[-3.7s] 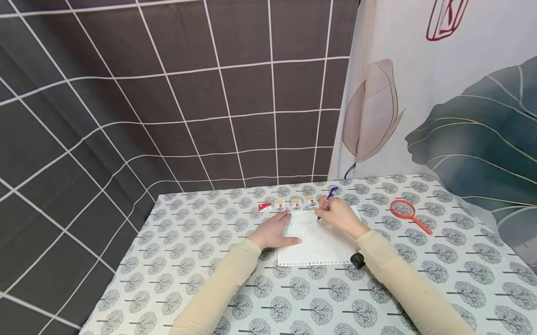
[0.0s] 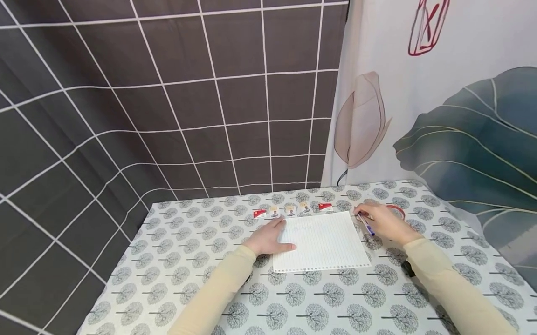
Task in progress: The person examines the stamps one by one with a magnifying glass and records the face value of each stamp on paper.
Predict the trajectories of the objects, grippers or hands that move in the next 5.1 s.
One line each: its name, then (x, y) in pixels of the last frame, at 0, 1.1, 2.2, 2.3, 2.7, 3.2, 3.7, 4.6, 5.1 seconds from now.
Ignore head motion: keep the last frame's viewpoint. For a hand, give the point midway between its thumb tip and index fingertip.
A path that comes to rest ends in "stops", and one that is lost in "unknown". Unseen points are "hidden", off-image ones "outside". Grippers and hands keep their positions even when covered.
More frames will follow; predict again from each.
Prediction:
blue ballpoint pen: (366, 223) (369, 232) (369, 237) (369, 237) (369, 237) (367, 235) stops
right hand: (364, 216) (366, 222) (365, 223) (365, 223) (365, 223) (364, 222) (374, 211) (409, 209) (414, 223)

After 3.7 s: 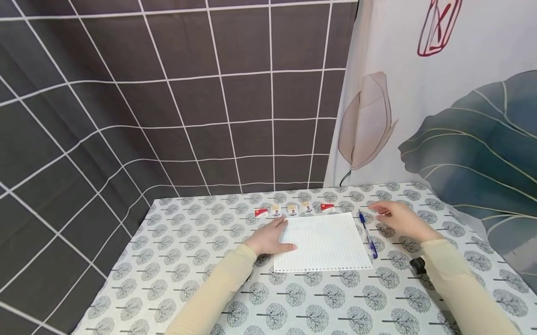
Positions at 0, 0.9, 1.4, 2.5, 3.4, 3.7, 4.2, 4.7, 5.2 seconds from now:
red magnifying glass: (405, 220) (405, 220) (405, 223) (405, 223) (401, 220) (395, 209) (369, 195) (343, 195) (327, 201)
right hand: (377, 213) (413, 213) (417, 227) (415, 234) (412, 227) (406, 216) (379, 201) (353, 200) (338, 206)

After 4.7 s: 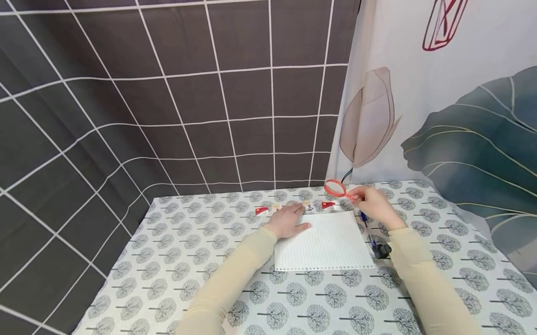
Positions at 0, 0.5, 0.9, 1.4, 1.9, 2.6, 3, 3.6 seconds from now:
red magnifying glass: (345, 195) (329, 200) (325, 206) (322, 211) (323, 213) (322, 213) (324, 207) (348, 196)
right hand: (355, 199) (339, 205) (336, 210) (334, 216) (334, 219) (334, 219) (335, 213) (359, 202)

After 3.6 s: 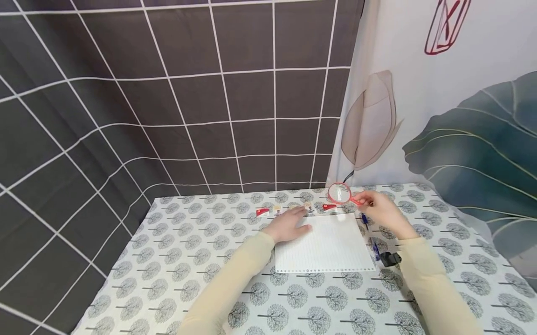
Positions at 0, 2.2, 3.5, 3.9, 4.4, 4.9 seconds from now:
blue ballpoint pen: (370, 235) (370, 235) (372, 237) (364, 239) (365, 238) (353, 233)
red magnifying glass: (349, 198) hidden hidden (412, 229) stops
left hand: (313, 219) (287, 244) stops

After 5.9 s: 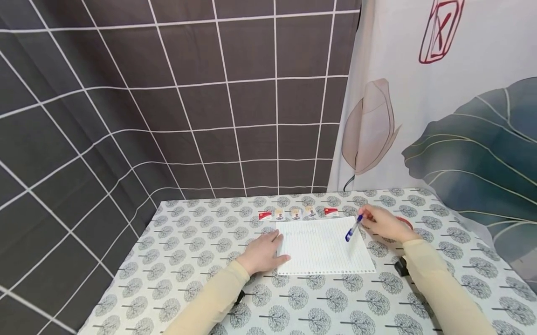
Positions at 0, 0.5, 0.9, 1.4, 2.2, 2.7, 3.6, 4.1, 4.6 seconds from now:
blue ballpoint pen: (355, 227) (369, 214) (371, 206) (377, 203) (359, 207) (347, 211) (338, 212) stops
right hand: (364, 219) (363, 214) (361, 213) (357, 210) (340, 217) (332, 224) (328, 227) stops

